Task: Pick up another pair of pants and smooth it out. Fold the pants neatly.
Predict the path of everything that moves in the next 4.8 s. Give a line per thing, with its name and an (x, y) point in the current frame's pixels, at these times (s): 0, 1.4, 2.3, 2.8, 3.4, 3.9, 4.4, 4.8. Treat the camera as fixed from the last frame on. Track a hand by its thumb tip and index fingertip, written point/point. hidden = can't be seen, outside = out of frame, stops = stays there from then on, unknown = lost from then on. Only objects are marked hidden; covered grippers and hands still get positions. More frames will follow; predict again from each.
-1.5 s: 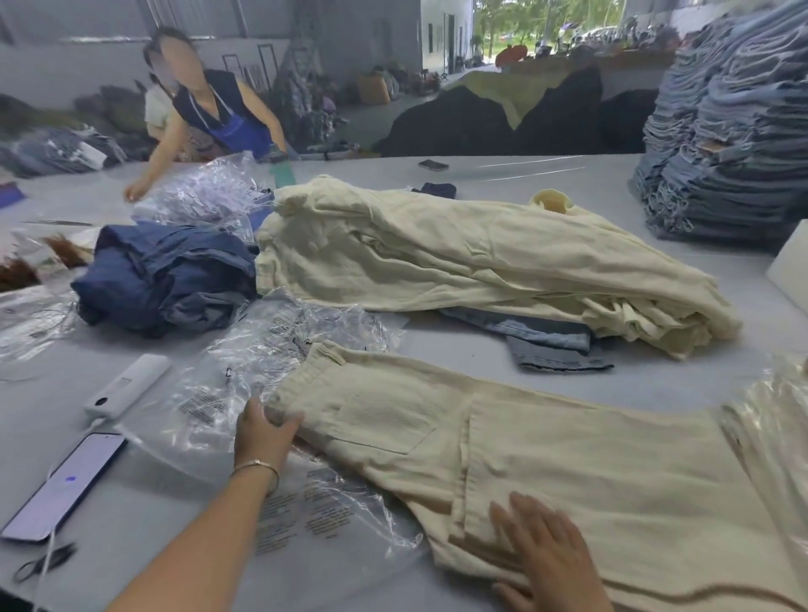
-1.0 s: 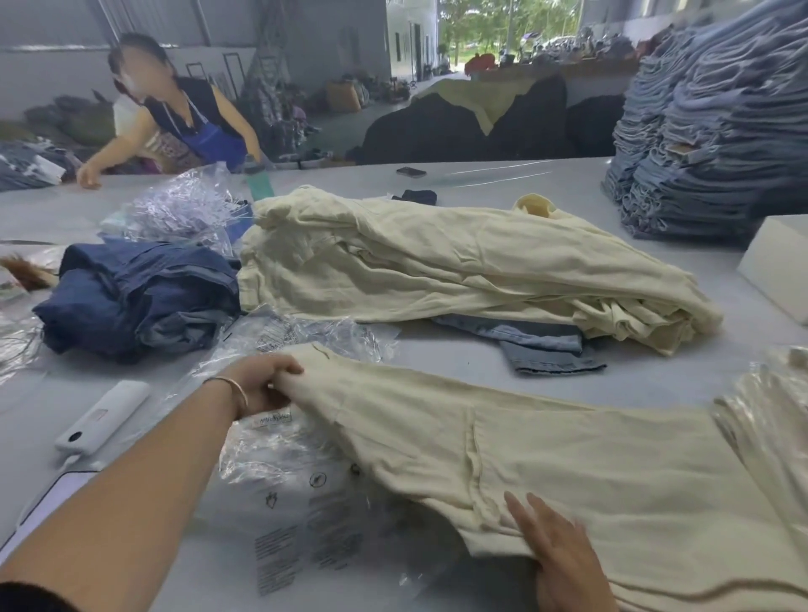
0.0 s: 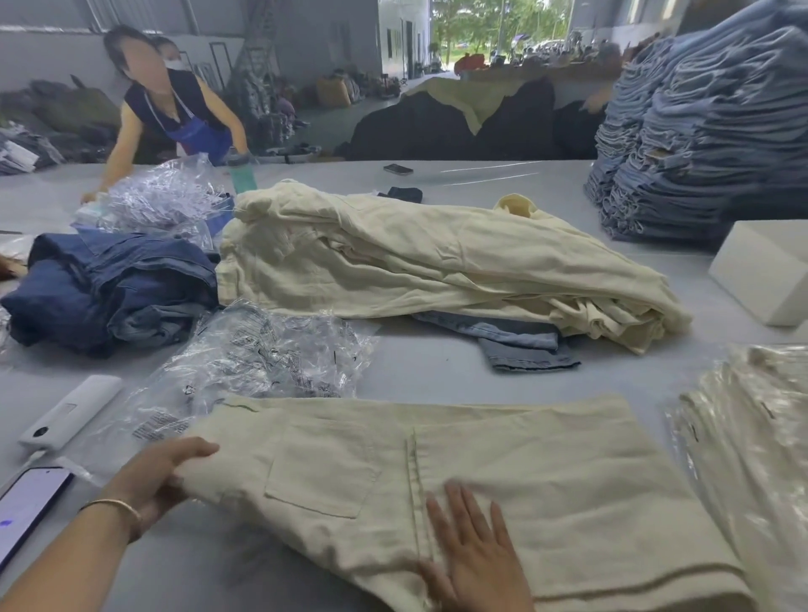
cream pants: (467, 492) (581, 504) (494, 521) (507, 530) (497, 543) (536, 462) (576, 467) (598, 459)
clear plastic bag: (259, 368) (259, 368) (259, 368) (259, 368) (285, 463) (287, 470) (272, 449) (282, 417)
left hand: (218, 449)/(222, 445) (501, 501)/(484, 493) (405, 548)/(366, 565) (413, 547)/(377, 557) outside outside outside/(300, 585) (342, 468)/(341, 480)
right hand: (414, 550)/(432, 488) (632, 477)/(657, 469) (496, 468)/(505, 416) (507, 518)/(507, 494) (508, 540)/(509, 524) (535, 496)/(552, 460) (572, 501)/(592, 478) (594, 491)/(609, 467)

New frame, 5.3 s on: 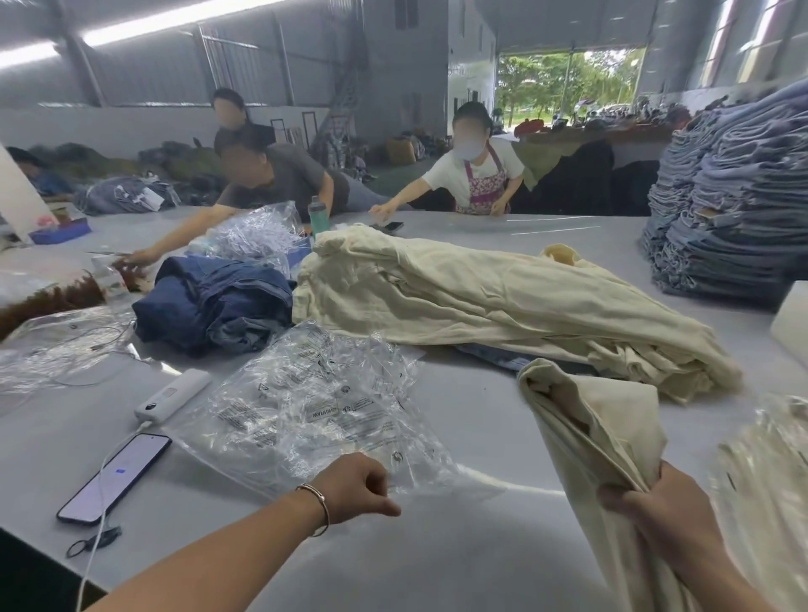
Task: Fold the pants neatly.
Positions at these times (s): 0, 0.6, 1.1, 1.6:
cream pants: (609, 473) (597, 466) (468, 477) (454, 503)
clear plastic bag: (341, 423) (357, 445) (321, 413) (346, 411)
left hand: (399, 508)/(378, 504) (418, 531)/(411, 543) (384, 434)/(388, 437) (462, 402)/(474, 398)
right hand: (606, 498)/(619, 483) (594, 493)/(603, 475) (470, 506)/(480, 470) (462, 523)/(464, 480)

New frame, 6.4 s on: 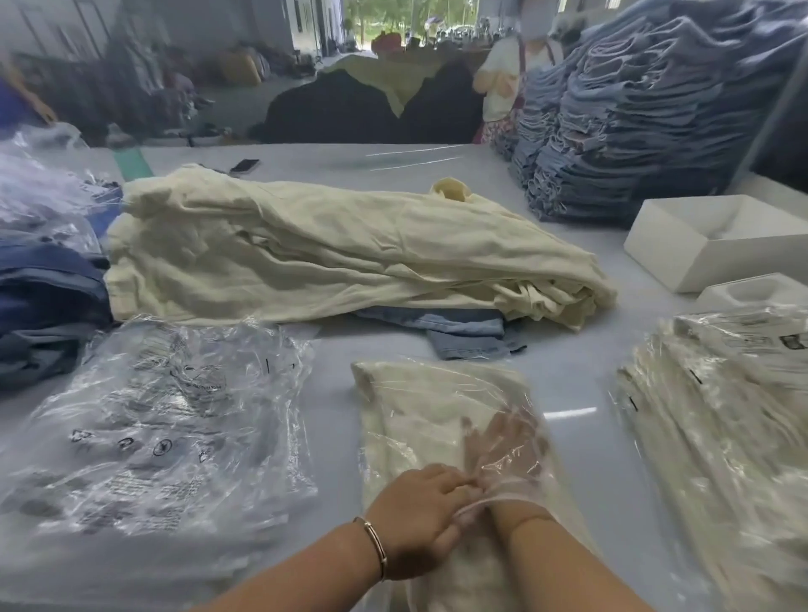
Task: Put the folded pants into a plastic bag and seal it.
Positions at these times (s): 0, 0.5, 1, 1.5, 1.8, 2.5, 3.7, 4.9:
cream pants: hidden (437, 452) (440, 472) (459, 507) (459, 507) (459, 507) (459, 507) (533, 483)
clear plastic bag: hidden (437, 460) (444, 468) (460, 515) (466, 529) (464, 529) (452, 549) (546, 492)

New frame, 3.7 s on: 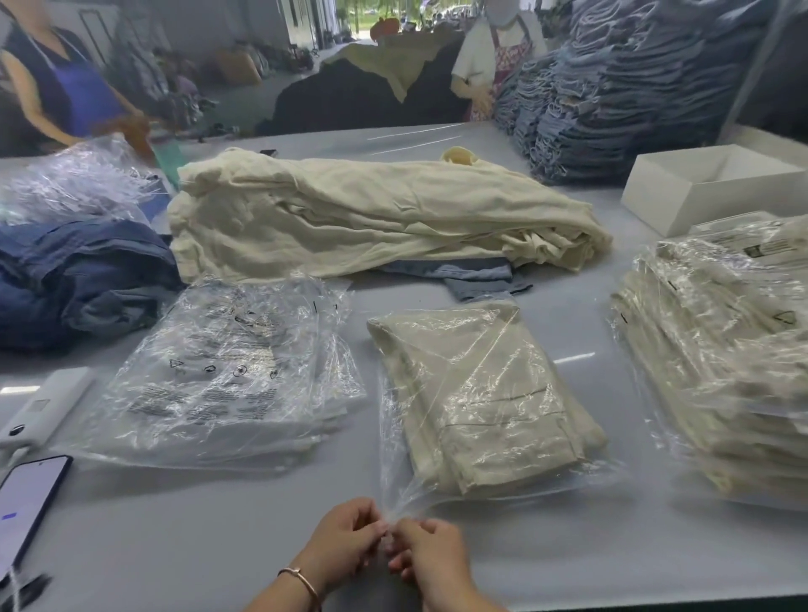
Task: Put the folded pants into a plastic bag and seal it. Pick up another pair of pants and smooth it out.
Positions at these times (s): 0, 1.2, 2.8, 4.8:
cream pants: (480, 397) (539, 355) hidden hidden
clear plastic bag: (477, 410) (545, 353) hidden hidden
cream pants: (385, 212) (385, 212) (421, 197) hidden
left hand: (381, 527)/(375, 534) (522, 354)/(504, 366) (390, 305)/(393, 308) unknown
right hand: (392, 528)/(393, 538) (601, 359)/(611, 351) (405, 230)/(403, 210) unknown

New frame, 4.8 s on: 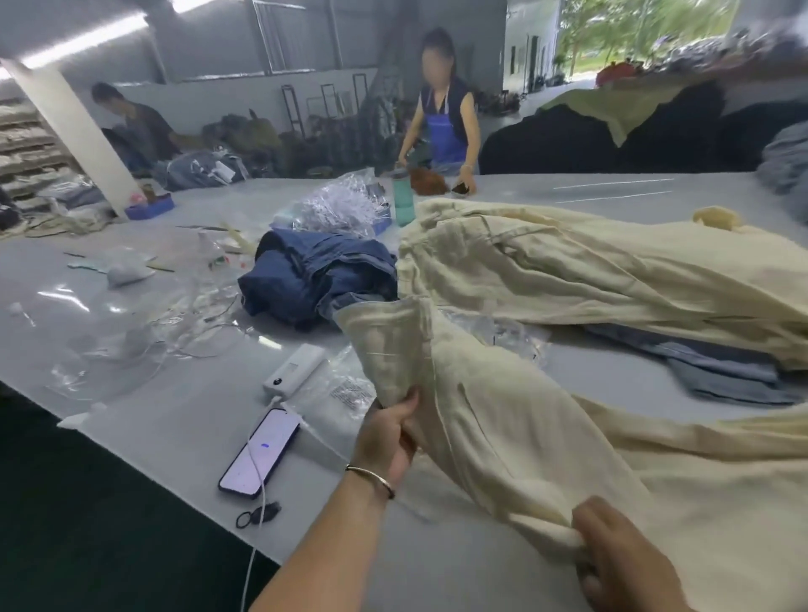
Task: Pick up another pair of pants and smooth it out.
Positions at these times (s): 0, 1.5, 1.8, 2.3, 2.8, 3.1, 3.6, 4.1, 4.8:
cream pants: hidden (447, 438) (454, 427) (432, 384) (456, 390) (500, 418) (528, 424) (562, 432) (621, 425)

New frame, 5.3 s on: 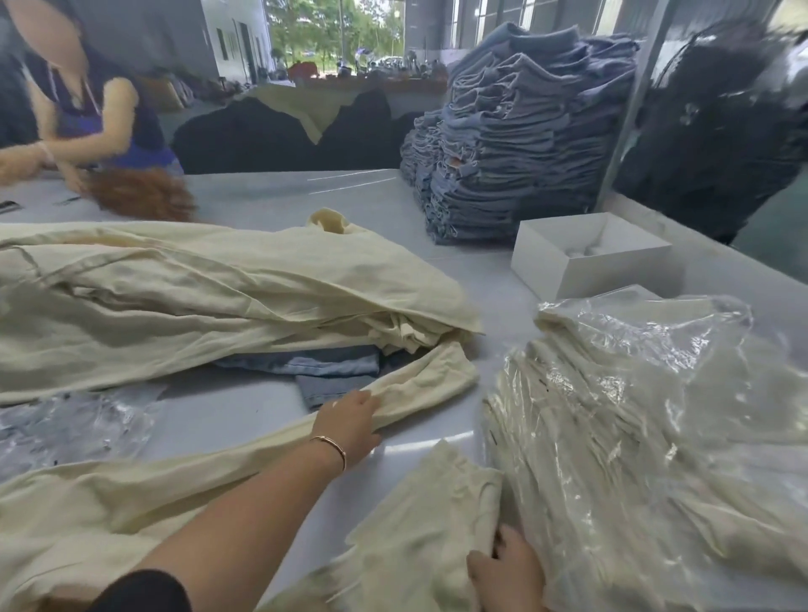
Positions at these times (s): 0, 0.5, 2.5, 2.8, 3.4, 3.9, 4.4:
cream pants: (227, 517) (287, 503) outside outside outside (393, 511) (463, 496)
left hand: (380, 430)/(381, 393) (387, 379)/(388, 393) outside outside outside (457, 438)/(448, 403) (510, 275)/(498, 312)
right hand: (473, 566)/(481, 546) (443, 579)/(445, 557) (700, 460)/(677, 444) (654, 479)/(649, 461) (693, 501)/(670, 470) (604, 437)/(608, 404) (679, 427)/(603, 376)

